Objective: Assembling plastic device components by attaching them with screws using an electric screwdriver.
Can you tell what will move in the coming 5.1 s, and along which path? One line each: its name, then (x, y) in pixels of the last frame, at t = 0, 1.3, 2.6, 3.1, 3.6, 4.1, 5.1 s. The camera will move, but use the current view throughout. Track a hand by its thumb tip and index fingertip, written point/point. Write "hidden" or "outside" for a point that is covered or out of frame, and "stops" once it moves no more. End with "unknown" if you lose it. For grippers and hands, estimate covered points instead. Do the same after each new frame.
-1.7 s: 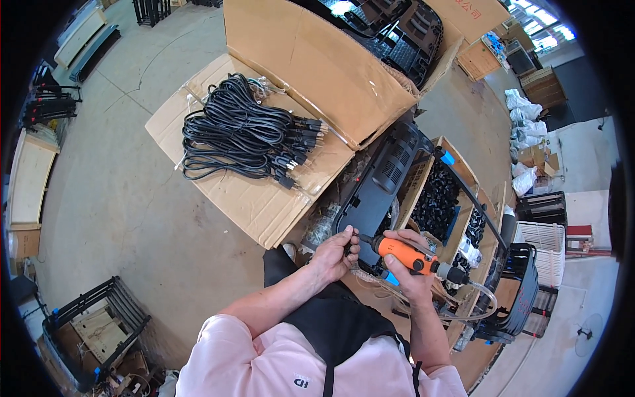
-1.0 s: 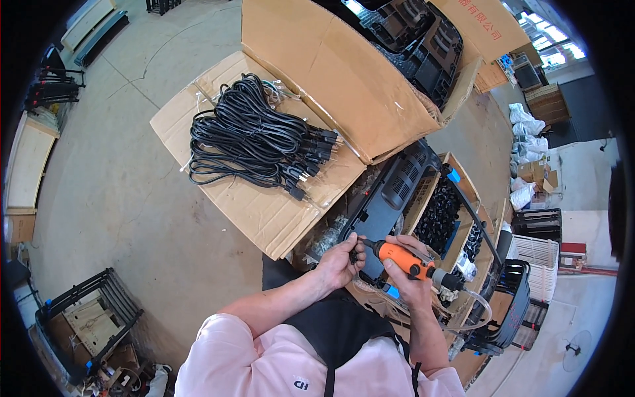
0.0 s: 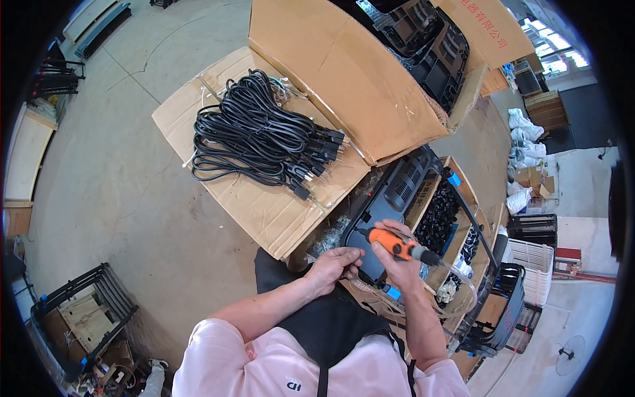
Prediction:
orange electric screwdriver: (393, 243) (488, 193) (469, 163) (482, 166) (474, 155) (461, 142) (472, 158)
handful of small black screws: (349, 268) (441, 206) (428, 204) (431, 177) (433, 175) (430, 192) (419, 171)
left hand: (356, 250)/(361, 257) (439, 192)/(446, 196) (431, 188)/(434, 194) (426, 161)/(433, 165) (428, 161)/(436, 163) (433, 179)/(436, 179) (413, 156)/(421, 158)
right hand: (377, 247)/(386, 229) (481, 190)/(485, 179) (460, 166)/(461, 159) (474, 167)/(475, 154) (466, 155)/(468, 142) (451, 145)/(453, 138) (464, 160)/(464, 144)

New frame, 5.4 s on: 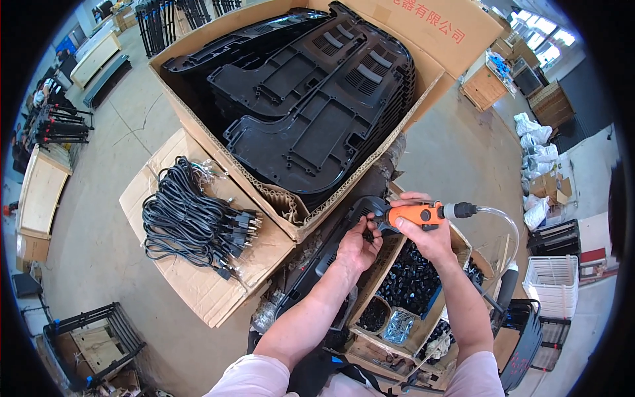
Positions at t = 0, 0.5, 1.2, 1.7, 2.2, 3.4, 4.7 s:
orange electric screwdriver: (417, 214) (392, 197) (402, 203) (422, 367) outside (443, 344) (428, 299)
handful of small black screws: (368, 234) (375, 266) (331, 317) (319, 331) hidden hidden hidden
left hand: (362, 216)/(372, 217) (370, 253)/(381, 251) (330, 302)/(340, 303) (324, 317)/(334, 323) (354, 344)/(353, 336) (395, 265)/(399, 259) (371, 327)/(374, 325)
right hand: (400, 222)/(405, 196) (373, 205)/(380, 185) (381, 209)/(391, 187) (412, 367)/(430, 350) outside (441, 341)/(448, 331) (398, 327)/(400, 325)

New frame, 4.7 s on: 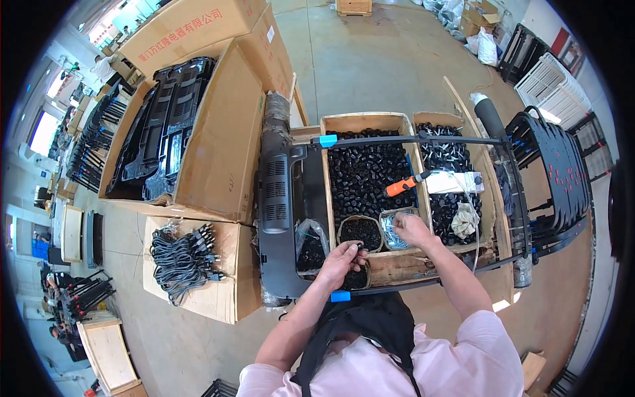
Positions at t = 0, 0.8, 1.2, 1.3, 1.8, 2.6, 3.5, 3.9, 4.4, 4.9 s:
small black plastic roller: (358, 247) (370, 246) (370, 242) (371, 244) (324, 250) hidden hidden hidden hidden hidden
small black plastic roller: hidden hidden (356, 253) (357, 248) (321, 267) (283, 277) (290, 248) hidden hidden hidden
silver metal pins: (396, 224) (373, 244) (372, 229) (362, 228) (319, 255) hidden hidden hidden hidden hidden
left hand: (355, 245)/(361, 243) (362, 244)/(368, 245) (355, 244)/(363, 248) (352, 244)/(361, 248) (318, 265)/(325, 266) (277, 281)/(284, 275) (287, 247)/(300, 247) (284, 243)/(302, 242) (298, 262)/(312, 259) (314, 260)/(326, 259)
right hand: (396, 230)/(399, 227) (380, 245)/(377, 240) (379, 240)/(374, 234) (370, 246)/(367, 236) (324, 255)/(320, 245) (274, 251)/(271, 246) (292, 247)/(290, 241) (276, 200)/(272, 190) (269, 183)/(266, 172) (367, 235)/(362, 232)

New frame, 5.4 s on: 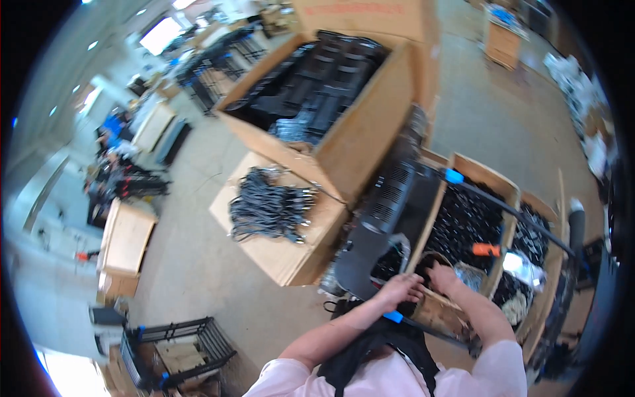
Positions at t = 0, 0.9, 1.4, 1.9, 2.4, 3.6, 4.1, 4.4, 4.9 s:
orange electric screwdriver: (486, 250) (486, 250) (486, 250) (484, 243) (476, 237) (423, 207) (409, 175) (403, 161) (393, 158)
handful of small black screws: hidden (441, 258) (433, 264) (429, 279) (418, 274) (397, 225) (404, 224) (400, 233) (395, 234)
left hand: (417, 276)/(422, 281) (435, 252)/(440, 257) (431, 252)/(437, 254) (433, 264)/(440, 269) (419, 260)/(426, 263) (394, 208)/(402, 210) (398, 211)/(407, 211) (397, 218)/(405, 224) (393, 221)/(400, 227)
right hand: (431, 283)/(428, 273) (441, 267)/(440, 262) (443, 270)/(445, 258) (478, 241)/(486, 240) (466, 239)/(475, 230) (421, 213)/(436, 198) (405, 181)/(418, 165) (397, 166)/(408, 152) (388, 165)/(396, 150)

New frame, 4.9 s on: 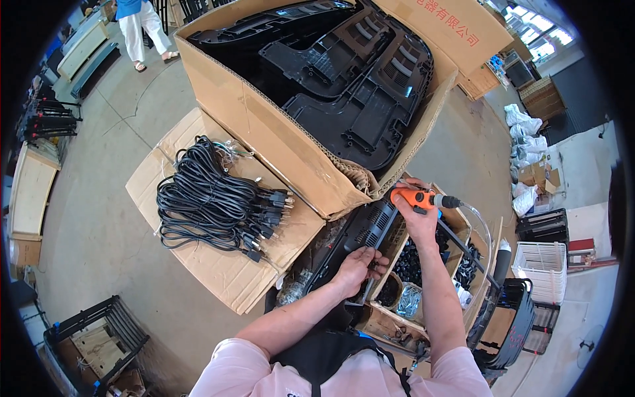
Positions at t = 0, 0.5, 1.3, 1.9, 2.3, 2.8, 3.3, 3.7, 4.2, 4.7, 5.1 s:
orange electric screwdriver: (414, 198) (408, 186) (431, 219) (429, 243) (425, 241) (412, 214) (400, 199) (416, 213) (425, 289) (415, 298) (407, 300)
handful of small black screws: (373, 263) (370, 262) (364, 252) (362, 242) (364, 240) (374, 259) (368, 281) (359, 285) (354, 282) (351, 286) (349, 287)
left hand: (372, 249)/(379, 256) (373, 246)/(382, 248) (364, 236)/(370, 234) (359, 224)/(369, 225) (360, 222)/(372, 221) (373, 245)/(383, 245) (372, 266)/(380, 266) (366, 271)/(371, 271) (351, 267)/(360, 269) (348, 269)/(357, 271) (343, 272)/(354, 272)
right hand: (397, 197)/(408, 182) (390, 191)/(397, 177) (415, 218)/(424, 197) (413, 242)/(421, 220) (407, 242)/(416, 218) (396, 212)/(407, 196) (381, 202)/(388, 191) (396, 212)/(405, 193) (408, 286)/(417, 262) (400, 295)/(409, 272) (392, 295)/(401, 272)

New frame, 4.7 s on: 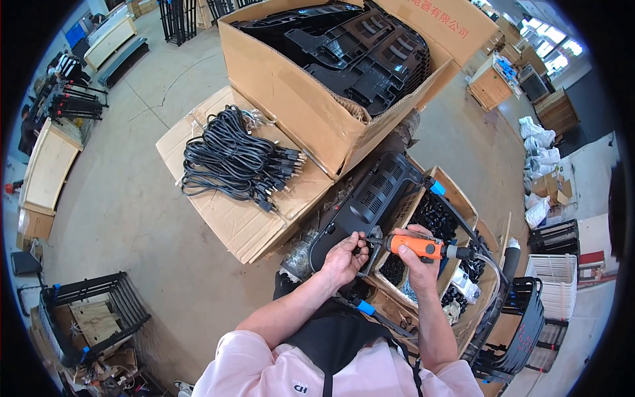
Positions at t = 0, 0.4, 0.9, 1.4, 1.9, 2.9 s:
orange electric screwdriver: (416, 246) (409, 245) (383, 227) (367, 220) (385, 241) (377, 242)
handful of small black screws: (356, 250) (354, 251) (350, 265) (344, 265) (338, 255) (338, 252)
left hand: (354, 233)/(363, 235) (349, 235)/(360, 235) (350, 248)/(356, 250) (343, 248)/(354, 251) (333, 237)/(344, 241) (331, 238)/(342, 233)
right hand: (402, 249)/(411, 228) (394, 247)/(403, 227) (366, 230)/(375, 209) (351, 225)/(356, 210) (367, 243)/(376, 220) (358, 247)/(369, 224)

